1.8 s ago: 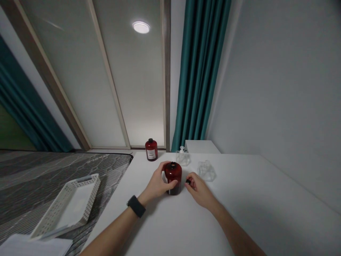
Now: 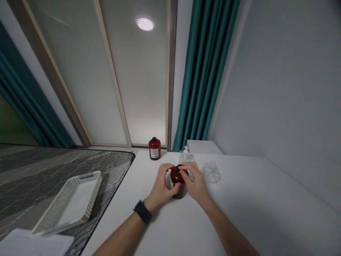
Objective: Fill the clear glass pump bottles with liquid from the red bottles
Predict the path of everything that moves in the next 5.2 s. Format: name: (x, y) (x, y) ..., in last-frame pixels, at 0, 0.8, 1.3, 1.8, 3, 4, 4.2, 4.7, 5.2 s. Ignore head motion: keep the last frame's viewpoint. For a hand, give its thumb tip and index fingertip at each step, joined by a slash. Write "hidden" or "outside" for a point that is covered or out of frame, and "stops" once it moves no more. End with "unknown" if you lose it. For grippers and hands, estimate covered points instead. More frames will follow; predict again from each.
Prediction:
right hand: (182, 170)/(177, 170) (184, 174)/(183, 167) (184, 175)/(182, 166) (184, 175)/(182, 166) (182, 172)/(179, 161) (181, 172)/(182, 161) (181, 172)/(181, 162) (183, 171)/(183, 159) (182, 173)/(184, 162)

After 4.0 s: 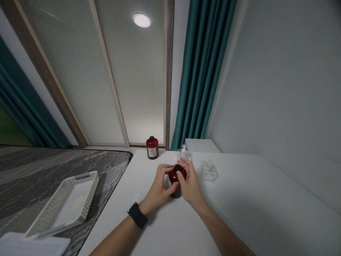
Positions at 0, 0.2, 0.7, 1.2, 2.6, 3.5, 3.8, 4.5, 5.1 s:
red bottle with white label: (177, 181) (177, 181) (178, 181) (177, 182) (172, 183) (167, 180) (164, 177) (149, 168) (144, 164)
black bottle cap: (178, 168) (178, 168) (178, 168) (178, 169) (172, 170) (168, 166) (164, 162) (148, 156) (143, 152)
left hand: (175, 182)/(175, 170) (175, 182)/(175, 170) (175, 182)/(175, 169) (175, 182)/(175, 170) (173, 182)/(171, 166) (168, 178)/(166, 164) (165, 173)/(162, 162) (149, 165)/(146, 155) (144, 160)/(143, 152)
right hand: (178, 171)/(179, 159) (178, 171)/(179, 161) (180, 170)/(181, 158) (179, 171)/(181, 161) (180, 176)/(179, 165) (179, 177)/(175, 169) (178, 178)/(175, 170) (173, 186)/(168, 178) (163, 178)/(157, 175)

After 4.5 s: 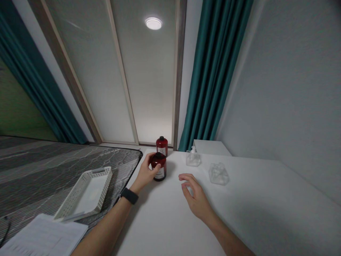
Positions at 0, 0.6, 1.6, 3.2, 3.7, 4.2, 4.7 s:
red bottle with white label: (159, 167) (154, 163) (148, 148) stops
black bottle cap: (158, 155) (154, 151) (148, 140) stops
left hand: (159, 164)/(157, 154) (154, 159)/(154, 152) (148, 145)/(149, 139) (151, 159)/(149, 149) (150, 158)/(149, 152) (149, 157)/(146, 149) (150, 157)/(146, 150)
right hand: (183, 186)/(178, 179) (173, 178)/(167, 175) (163, 142)/(163, 138) (164, 159)/(168, 144) (162, 159)/(165, 143) stops

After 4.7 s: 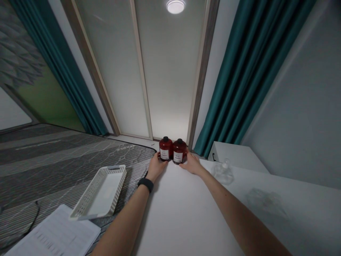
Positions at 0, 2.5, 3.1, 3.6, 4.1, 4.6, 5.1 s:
left hand: (166, 162)/(163, 153) (165, 160)/(163, 155) (165, 160)/(163, 156) (162, 161)/(159, 157) (172, 160)/(172, 161) (215, 188)/(215, 187) (219, 210)/(224, 210)
right hand: (179, 164)/(183, 147) (181, 163)/(186, 145) (181, 163)/(186, 146) (182, 163)/(186, 147) (190, 170)/(191, 157) (220, 198)/(214, 186) (276, 213)/(266, 198)

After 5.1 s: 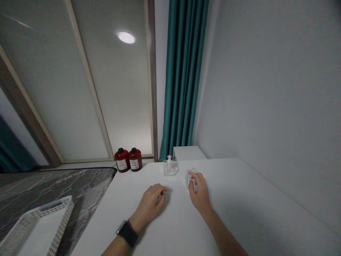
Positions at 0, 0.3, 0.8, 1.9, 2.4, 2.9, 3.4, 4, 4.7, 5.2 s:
clear glass pump bottle: (193, 178) (193, 178) (192, 179) (169, 193) (157, 184) (145, 182) (144, 180) (145, 182) (142, 180) (117, 177)
clear glass pump bottle: (170, 167) (170, 167) (170, 167) (170, 167) (170, 167) (170, 168) (162, 175) (159, 179) (156, 180) (134, 176)
left hand: (163, 194)/(167, 193) (165, 197)/(169, 198) (165, 198)/(170, 196) (164, 205)/(166, 182) (150, 192)/(150, 174) (140, 189)/(140, 171) (139, 187)/(139, 170) (149, 190)/(141, 173) (145, 188)/(140, 171) (123, 183)/(115, 168)
right hand: (192, 181)/(187, 173) (192, 177)/(199, 165) (188, 182)/(199, 165) (170, 200)/(174, 178) (173, 183)/(173, 170) (168, 173)/(172, 159) (162, 179)/(162, 166) (159, 187)/(161, 173) (155, 188)/(157, 174) (133, 183)/(136, 169)

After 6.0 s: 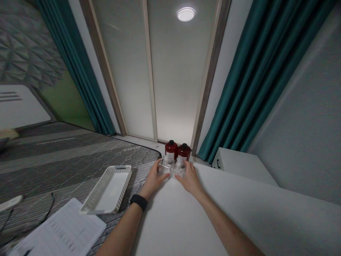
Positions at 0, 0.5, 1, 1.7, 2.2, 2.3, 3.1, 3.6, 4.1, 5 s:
left hand: (168, 173)/(161, 160) (168, 173)/(162, 160) (169, 174)/(162, 160) (169, 174)/(160, 159) (162, 173)/(155, 161) (162, 170)/(157, 160) (213, 202)/(215, 196) (209, 213)/(213, 212) (217, 218)/(221, 220) (217, 220)/(221, 222)
right hand: (177, 174)/(181, 162) (177, 173)/(181, 161) (177, 174)/(183, 159) (177, 175)/(182, 161) (180, 178)/(185, 161) (181, 179)/(186, 162) (218, 205)/(216, 191) (233, 222)/(225, 215) (235, 225)/(225, 219) (228, 229)/(220, 222)

